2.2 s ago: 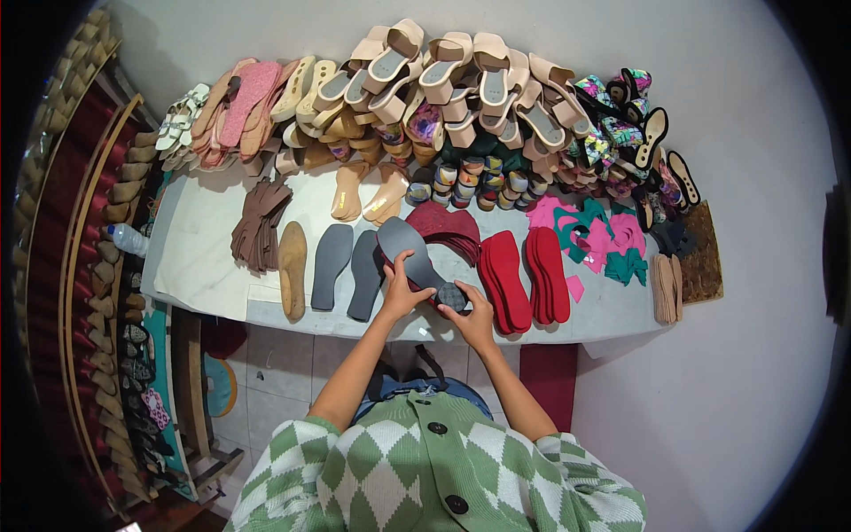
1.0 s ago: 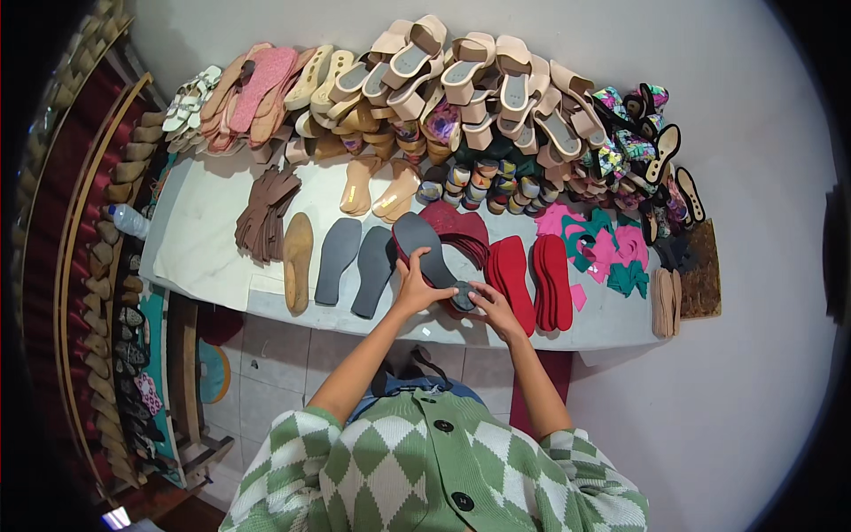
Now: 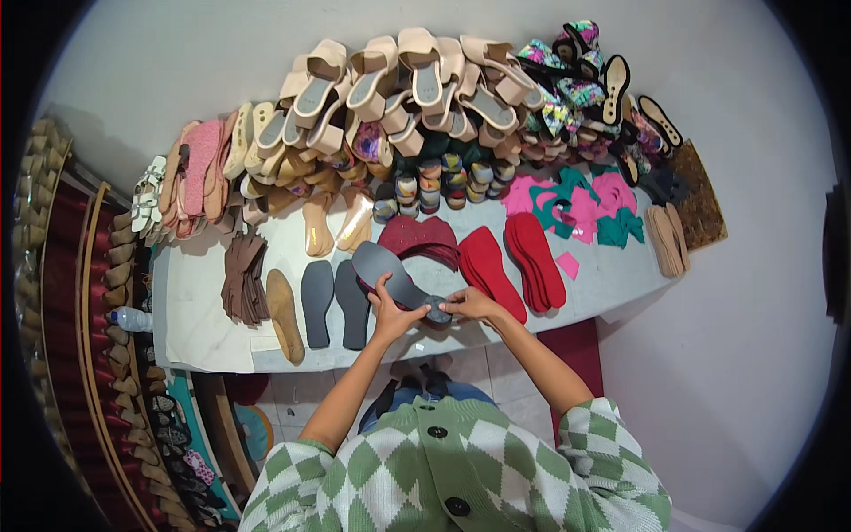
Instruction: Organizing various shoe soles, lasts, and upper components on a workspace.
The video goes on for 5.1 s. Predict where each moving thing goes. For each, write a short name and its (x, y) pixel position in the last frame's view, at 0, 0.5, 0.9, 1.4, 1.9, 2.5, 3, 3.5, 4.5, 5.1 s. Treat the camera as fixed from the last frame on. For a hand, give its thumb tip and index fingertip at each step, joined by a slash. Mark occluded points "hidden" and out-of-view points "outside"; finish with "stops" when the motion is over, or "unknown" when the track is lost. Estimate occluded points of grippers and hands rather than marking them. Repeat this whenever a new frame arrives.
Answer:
wooden shoe last: hidden hidden hidden hidden (418, 315) (428, 306) (436, 294) (433, 297) (437, 301) (429, 298)
left hand: (427, 308)/(384, 275) (430, 304)/(388, 270) (437, 296)/(395, 263) (400, 269)/(364, 257) (376, 259)/(364, 253) (385, 279)/(371, 268) (396, 307)/(384, 272) (379, 298)/(390, 264) (383, 297)/(393, 264) (401, 305)/(396, 267)
right hand: (438, 309)/(443, 307) (440, 302)/(444, 302) (443, 331)/(446, 296) (433, 318)/(445, 288) (441, 336)/(454, 296) (459, 313)/(441, 320) (468, 293)/(445, 313) (467, 300)/(448, 316) (468, 301)/(465, 309) (441, 318)/(442, 293)

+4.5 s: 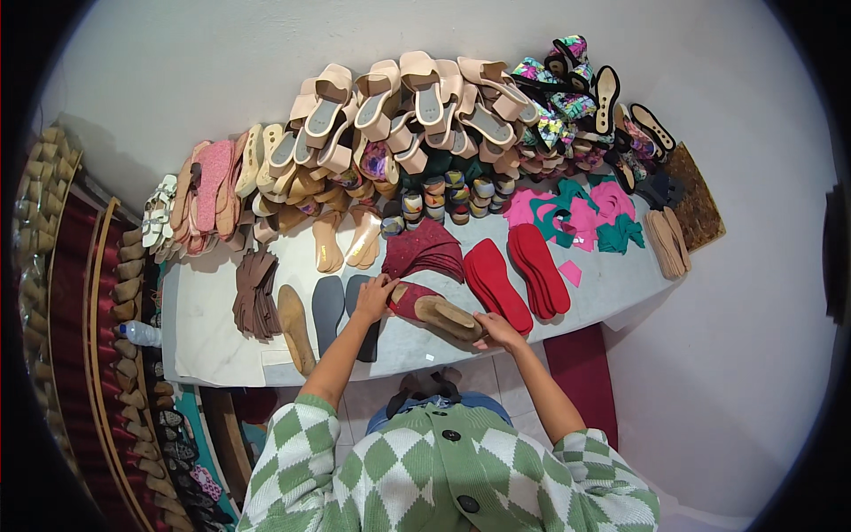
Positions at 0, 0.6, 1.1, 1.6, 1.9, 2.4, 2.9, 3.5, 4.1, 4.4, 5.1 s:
wooden shoe last: (443, 315) (435, 312) (430, 311) (431, 310) (432, 310) (433, 308) (433, 310) (436, 312) (449, 314) (467, 321) (504, 269)
left hand: (390, 314)/(399, 281) (408, 320)/(402, 283) (401, 310)/(404, 287) (404, 303)/(398, 288) (395, 310)/(397, 285) (389, 303)/(401, 280) (396, 313)/(392, 298) (395, 316)/(391, 303) (402, 319)/(393, 303) (407, 323)/(394, 301) (426, 332)/(404, 328)
right hand: (474, 314)/(471, 322) (448, 330)/(448, 306) (440, 328)/(442, 303) (441, 328)/(441, 304) (441, 327)/(443, 303) (440, 327)/(439, 301) (448, 332)/(441, 298) (459, 334)/(452, 303) (481, 339)/(473, 307) (494, 348)/(489, 315) (511, 302)/(526, 273)

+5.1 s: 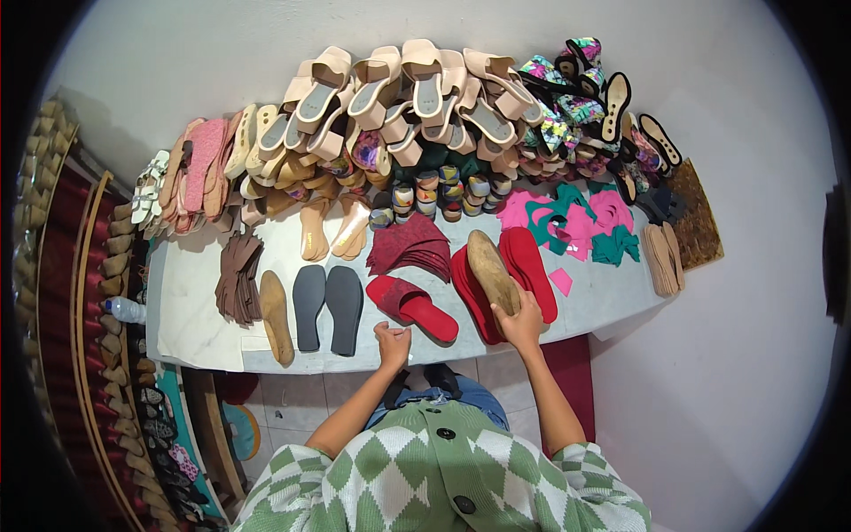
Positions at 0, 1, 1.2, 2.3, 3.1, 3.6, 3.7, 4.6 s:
red heeled sandal with grey sole: (412, 307) (411, 310) (411, 309) (410, 306) (411, 307) (412, 309) (412, 309) (370, 317)
left hand: (408, 329)/(386, 323) (441, 328)/(434, 330) (441, 330)/(435, 331) (431, 325)/(428, 330) (379, 289)/(371, 278) (378, 292)/(369, 286) (377, 293)/(369, 287) (324, 332)/(322, 331)
right hand: (496, 308)/(514, 279) (486, 306)/(499, 279) (486, 307)/(499, 280) (450, 325)/(457, 315) (444, 331)/(447, 337) (444, 333)/(449, 338) (445, 332)/(450, 337) (419, 305)/(423, 308)

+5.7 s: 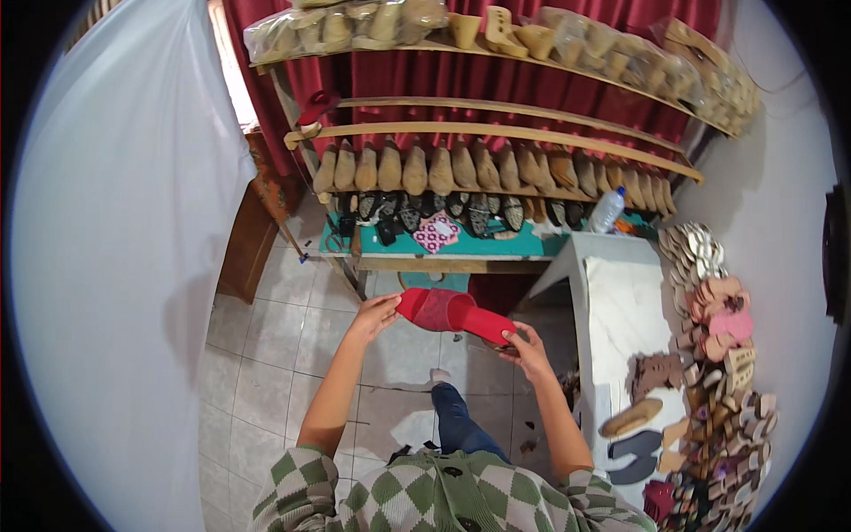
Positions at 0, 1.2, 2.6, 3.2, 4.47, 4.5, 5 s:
red heeled sandal with grey sole: (456, 315) (399, 112) (369, 114) (367, 118) (356, 115) (357, 115) (333, 101)
left hand: (398, 299)/(401, 296) (385, 105)/(386, 105) (380, 100)/(387, 98) (375, 102)/(383, 102) (369, 101)/(374, 101) (369, 100)/(374, 100) (354, 95)/(361, 93)
right hand: (508, 332)/(512, 327) (423, 137)/(429, 149) (354, 121)/(372, 140) (348, 127)/(367, 145) (340, 123)/(366, 139) (340, 123)/(366, 138) (338, 131)/(363, 138)

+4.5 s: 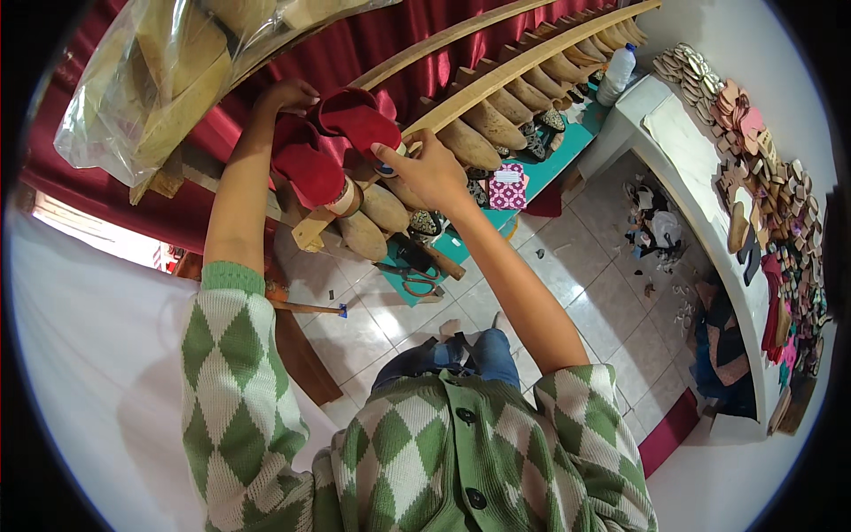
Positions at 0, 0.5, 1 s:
red heeled sandal with grey sole: (359, 124) (359, 125) (383, 96)
left hand: (319, 100)/(319, 97) (293, 108)/(296, 100) (409, 166)/(396, 144)
right hand: (375, 152)/(414, 146) (387, 167)/(412, 150) (511, 152)/(502, 126)

